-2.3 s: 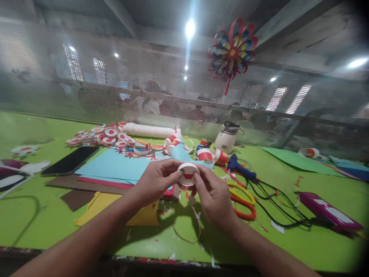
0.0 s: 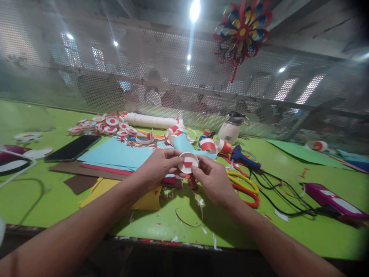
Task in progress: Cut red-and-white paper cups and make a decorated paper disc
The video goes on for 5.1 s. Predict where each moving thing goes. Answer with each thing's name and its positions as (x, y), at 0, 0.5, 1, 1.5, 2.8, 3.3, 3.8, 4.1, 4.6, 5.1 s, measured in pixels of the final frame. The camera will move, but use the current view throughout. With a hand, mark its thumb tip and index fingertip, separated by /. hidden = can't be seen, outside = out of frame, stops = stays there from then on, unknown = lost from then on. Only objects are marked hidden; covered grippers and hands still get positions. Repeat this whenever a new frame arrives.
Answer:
left hand: (189, 162)/(189, 161) (187, 162)/(188, 161) (188, 164)/(188, 162) (189, 166)/(187, 161) (189, 173)/(187, 163) (190, 175)/(190, 165) (189, 176)/(190, 166) (190, 176)/(190, 165) (189, 177)/(190, 166) (187, 173)/(188, 164)
right hand: (189, 167)/(186, 159) (187, 165)/(186, 159) (186, 165)/(186, 161) (185, 165)/(186, 163) (190, 162)/(189, 166) (189, 162)/(191, 172) (187, 163)/(189, 173) (188, 163)/(189, 173) (183, 167)/(188, 172) (190, 160)/(189, 169)

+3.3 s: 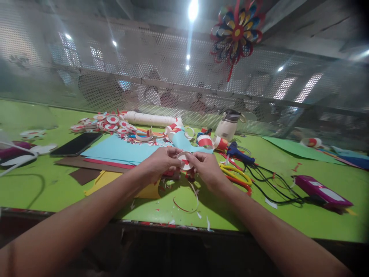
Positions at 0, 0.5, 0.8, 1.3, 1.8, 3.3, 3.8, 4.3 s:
red-and-white paper cup disc: (184, 161) (185, 162) (184, 161) (184, 162) (185, 161) (184, 159) (177, 162) (173, 164)
left hand: (186, 167)/(187, 158) (185, 167)/(186, 159) (186, 167)/(187, 158) (186, 169)/(186, 159) (183, 165)/(185, 156) (183, 155)/(182, 157) (182, 154)/(181, 159) (183, 144)/(185, 158)
right hand: (185, 154)/(188, 164) (184, 156)/(186, 165) (184, 155)/(186, 165) (180, 159)/(185, 165) (186, 153)/(186, 161) (189, 152)/(189, 162) (183, 162)/(186, 173) (177, 171)/(180, 181)

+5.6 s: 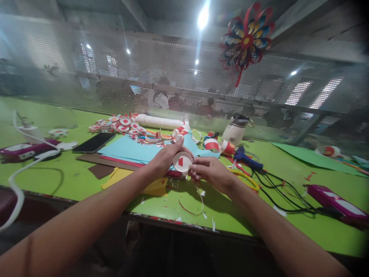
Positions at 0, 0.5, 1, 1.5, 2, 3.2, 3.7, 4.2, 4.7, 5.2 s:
red-and-white paper cup disc: (183, 162) (191, 162) (192, 160) (190, 156) (192, 156) (191, 159) (191, 160) (190, 159) (187, 161) (186, 161)
left hand: (185, 140)/(193, 156) (191, 151)/(193, 154) (190, 150)/(190, 150) (188, 147)/(188, 147) (188, 148)/(189, 150) (192, 161)/(194, 158) (192, 162)/(194, 160) (193, 160)/(193, 159) (194, 160)/(190, 161) (195, 163)/(193, 162)
right hand: (189, 167)/(189, 172) (197, 157)/(194, 160) (199, 153)/(197, 158) (198, 154)/(196, 158) (199, 153)/(197, 157) (198, 155)/(196, 157) (195, 159)/(192, 157) (195, 158)/(192, 157) (191, 161)/(188, 158) (191, 161)/(189, 160)

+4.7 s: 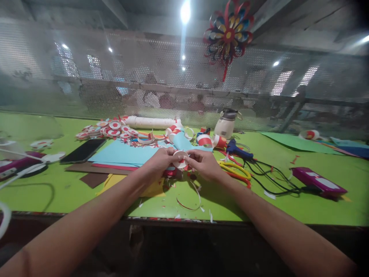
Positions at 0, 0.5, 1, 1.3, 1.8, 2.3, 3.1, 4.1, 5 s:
red-and-white paper cup disc: (180, 160) (180, 160) (185, 157) (186, 155) (184, 156) (184, 156) (181, 154) (175, 148) (171, 145)
left hand: (187, 158)/(184, 159) (189, 161)/(187, 160) (189, 164)/(190, 153) (189, 166)/(188, 147) (193, 165)/(181, 154) (189, 165)/(182, 153) (186, 159)/(184, 149) (181, 153)/(175, 142) (178, 151)/(173, 140)
right hand: (184, 159)/(182, 157) (184, 159)/(183, 158) (189, 153)/(188, 154) (189, 152)/(189, 152) (195, 144)/(195, 152) (188, 152)/(191, 159) (193, 146)/(196, 156) (245, 181)/(245, 184) (236, 171)/(232, 174)

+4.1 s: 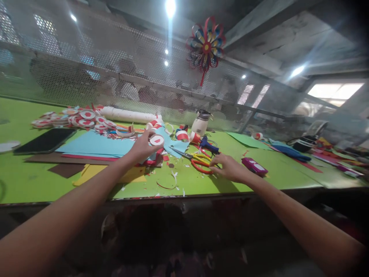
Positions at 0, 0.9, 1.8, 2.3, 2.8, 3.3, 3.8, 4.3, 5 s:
red-and-white paper cup disc: (156, 141) (153, 138) (152, 138) (151, 138) (162, 151) (165, 159) (167, 161) (141, 123) (119, 117)
left hand: (162, 145)/(157, 136) (159, 143)/(155, 134) (160, 143)/(153, 133) (158, 141)/(151, 133) (167, 156)/(164, 149) (168, 167)/(167, 159) (168, 170)/(167, 161) (148, 124)/(141, 121) (127, 112)/(122, 115)
right hand: (211, 167)/(210, 169) (204, 159)/(202, 161) (213, 155)/(210, 158) (206, 158)/(203, 160) (228, 126)/(225, 131) (170, 139)/(171, 136) (170, 141)/(171, 139) (171, 146)/(173, 145) (165, 135)/(167, 134)

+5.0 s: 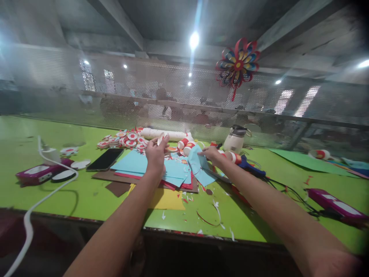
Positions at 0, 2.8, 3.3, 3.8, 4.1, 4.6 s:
red-and-white paper cup disc: (161, 140) hidden (183, 159) (184, 161) (184, 160) (183, 158)
scissors with yellow and orange handles: (239, 195) (177, 167) (186, 172) stops
light blue paper scrap: (201, 166) (141, 160) stops
red-and-white paper cup: (219, 155) (219, 155) (226, 155) (213, 156) (203, 157) (203, 157)
red-and-white paper cup: (233, 158) (233, 158) (233, 158) (227, 157) (222, 157) (227, 160)
right hand: (197, 154)/(199, 152) (185, 172)/(182, 169) (217, 161)/(216, 160) unknown

